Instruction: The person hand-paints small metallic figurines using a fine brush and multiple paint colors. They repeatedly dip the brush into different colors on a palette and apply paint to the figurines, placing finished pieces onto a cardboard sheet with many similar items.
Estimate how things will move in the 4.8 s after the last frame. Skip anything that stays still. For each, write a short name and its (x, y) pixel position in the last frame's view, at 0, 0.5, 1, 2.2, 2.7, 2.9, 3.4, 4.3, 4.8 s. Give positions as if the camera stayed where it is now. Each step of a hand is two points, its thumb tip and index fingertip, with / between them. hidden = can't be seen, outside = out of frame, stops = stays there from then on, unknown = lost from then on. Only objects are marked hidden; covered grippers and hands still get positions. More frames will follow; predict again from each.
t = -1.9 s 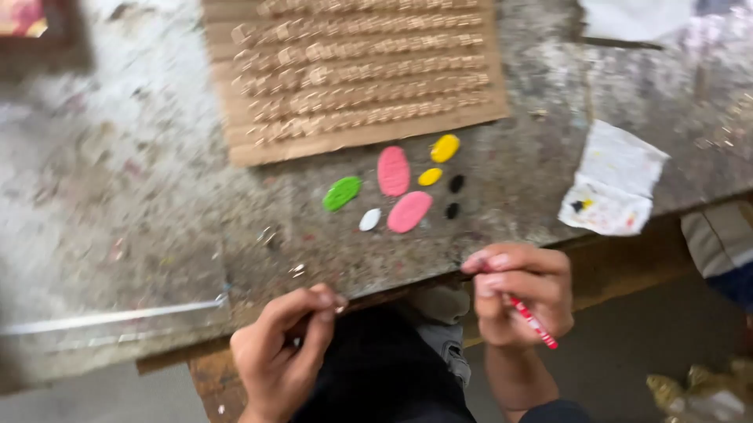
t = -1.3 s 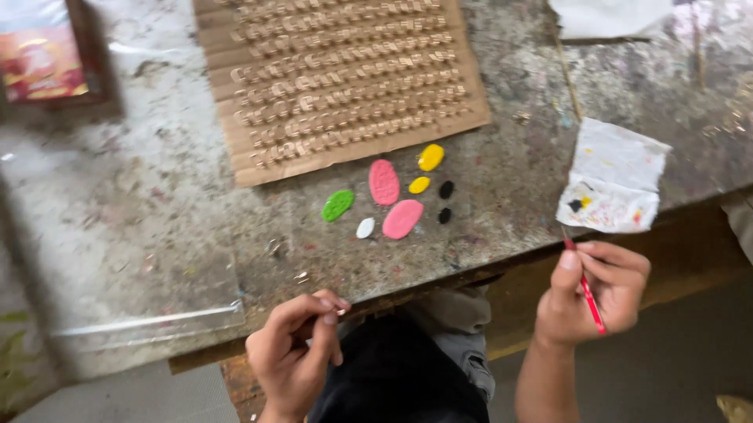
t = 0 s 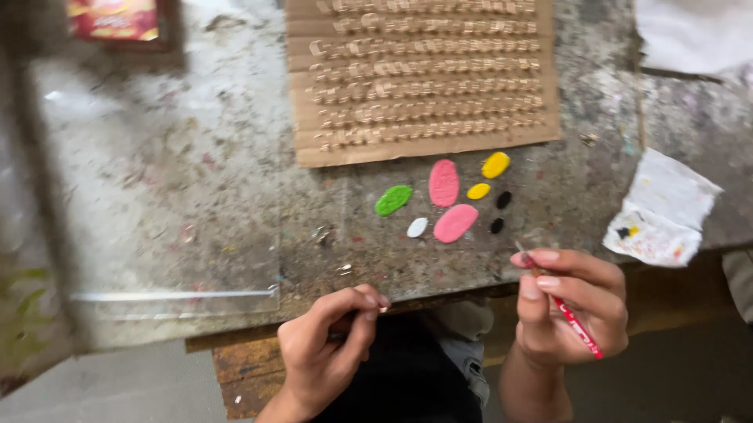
fine red paintbrush: (561, 305) (635, 307) (640, 313) (597, 315) (597, 315) (599, 315) (597, 313) (600, 313) (598, 302)
small gold hooked figurine: (384, 309) (385, 310) (381, 313) (303, 31) (318, 31) (321, 33) (317, 28) (323, 30) (323, 30)
small gold hooked figurine: (320, 235) (320, 235) (320, 235) (320, 235) (320, 235) (320, 235) (320, 235) (320, 231) (348, 272)
left hand: (369, 308)/(370, 304) (368, 303)/(371, 306) (363, 311)/(364, 311) (287, 25)/(300, 23) (289, 28)/(308, 35) (304, 24)/(303, 35) (291, 20)/(301, 42) (315, 248)/(310, 226) (362, 356)/(362, 337)
right hand: (532, 275)/(552, 285) (630, 267)/(635, 283) (642, 284)/(627, 304) (597, 291)/(603, 289) (599, 294)/(601, 292) (600, 294)/(600, 293) (598, 291)/(600, 292) (605, 290)/(612, 290) (577, 264)/(591, 272)

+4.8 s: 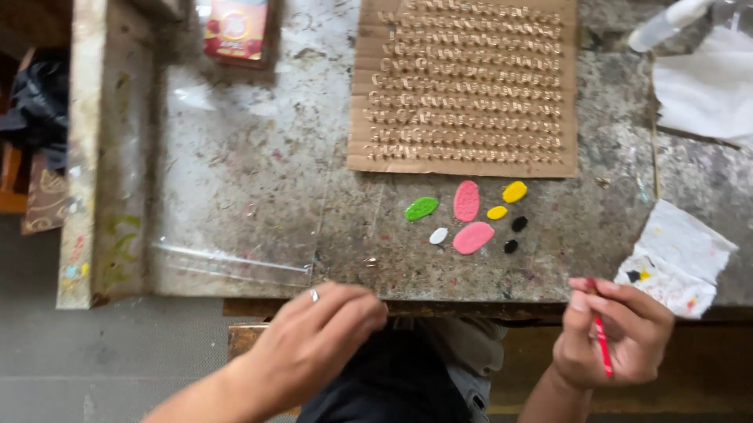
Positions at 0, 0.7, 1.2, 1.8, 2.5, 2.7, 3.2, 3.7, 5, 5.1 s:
fine red paintbrush: (599, 327) (518, 255) (514, 252) (511, 252) (510, 252) (510, 251) (546, 280) (445, 314) stops
small gold hooked figurine: (373, 263) (397, 318) (396, 309) (397, 306) (396, 306) (396, 305) (394, 299) stops
left hand: (377, 324)/(380, 310) (393, 321)/(389, 313) (387, 305)/(384, 303) (386, 302)/(385, 299) (386, 303)/(384, 297) (386, 302)/(384, 296) (380, 295)/(382, 291) (376, 294)/(377, 288) stops
right hand: (583, 289)/(595, 299) (491, 233)/(505, 240) (490, 227)/(503, 237) (490, 227)/(504, 236) (489, 226)/(501, 236) (489, 227)/(502, 236) (516, 256)/(535, 261) (405, 298)/(416, 300) stops

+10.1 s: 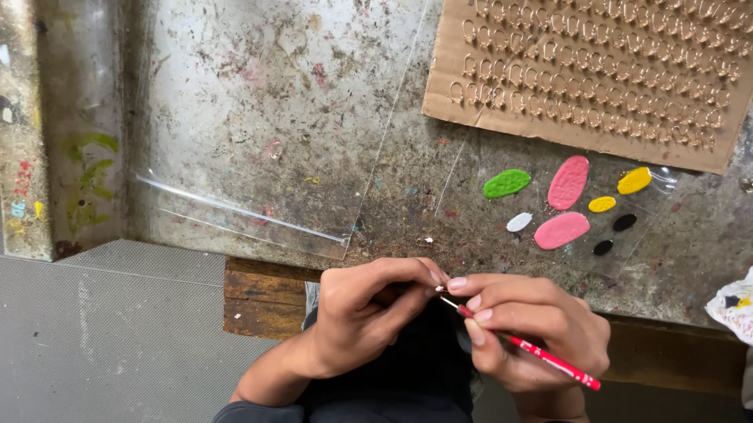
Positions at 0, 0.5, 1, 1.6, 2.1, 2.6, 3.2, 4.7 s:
fine red paintbrush: (522, 343) (521, 335) (501, 343) (506, 371) (698, 360) outside outside (710, 303)
small gold hooked figurine: (440, 288) (446, 304) (445, 324) (448, 348) (432, 313) (425, 298) (440, 289) (451, 289)
left hand: (428, 290)/(433, 284) (434, 308)/(434, 303) (432, 315)/(433, 302) (437, 329)/(432, 320) (426, 303)/(423, 304) (419, 290)/(417, 294) (428, 279)/(430, 280) (440, 281)/(440, 280)
right hand: (472, 311)/(481, 317) (472, 302)/(475, 296) (464, 307)/(452, 310) (480, 363)/(462, 339) (727, 357)/(731, 358) outside outside (666, 268)/(674, 275)

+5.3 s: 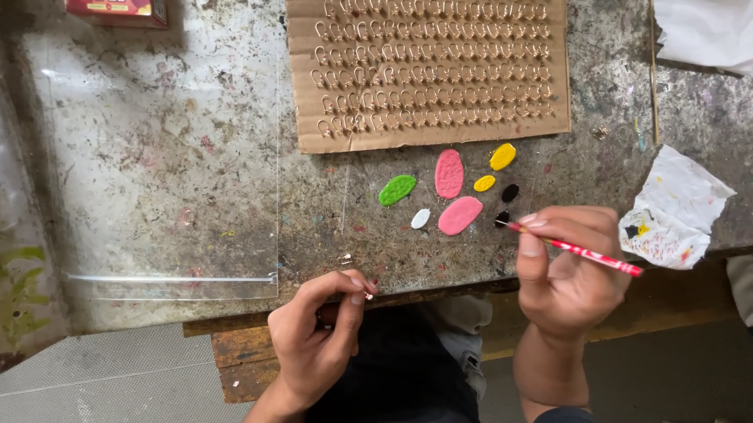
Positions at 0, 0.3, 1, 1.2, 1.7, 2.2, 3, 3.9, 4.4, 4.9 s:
fine red paintbrush: (571, 248) (572, 247) (604, 255) (585, 246) (572, 239) (579, 246) (445, 327) (437, 327) stops
small gold hooked figurine: (368, 295) (368, 296) (367, 296) (369, 305) (368, 311) (370, 301) (367, 306) stops
left hand: (357, 291)/(356, 288) (356, 290)/(356, 289) (357, 289)/(356, 286) (356, 300)/(356, 304) (360, 305)/(358, 308) (358, 295)/(358, 301) (355, 302)/(358, 298) (354, 301)/(357, 297) stops
right hand: (531, 230)/(538, 231) (533, 227)/(540, 228) (559, 236)/(574, 233) (546, 227)/(556, 229) (532, 223)/(534, 222) (538, 230)/(545, 228) (396, 312)/(406, 311) (390, 314)/(399, 314) stops

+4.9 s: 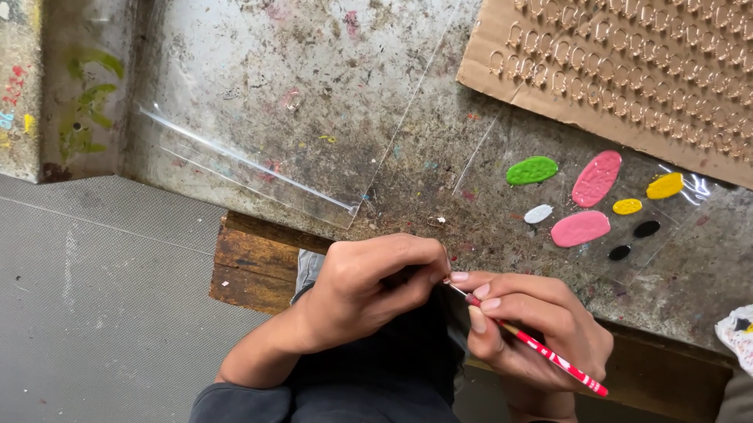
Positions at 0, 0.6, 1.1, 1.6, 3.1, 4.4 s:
fine red paintbrush: (531, 341) outside (721, 312) (581, 362) (526, 348) (523, 345)
right hand: (478, 305)/(490, 308) (709, 288)/(719, 297) (668, 263)/(673, 271) (509, 330)/(526, 329) (469, 311)/(484, 312) (469, 311)/(484, 312)

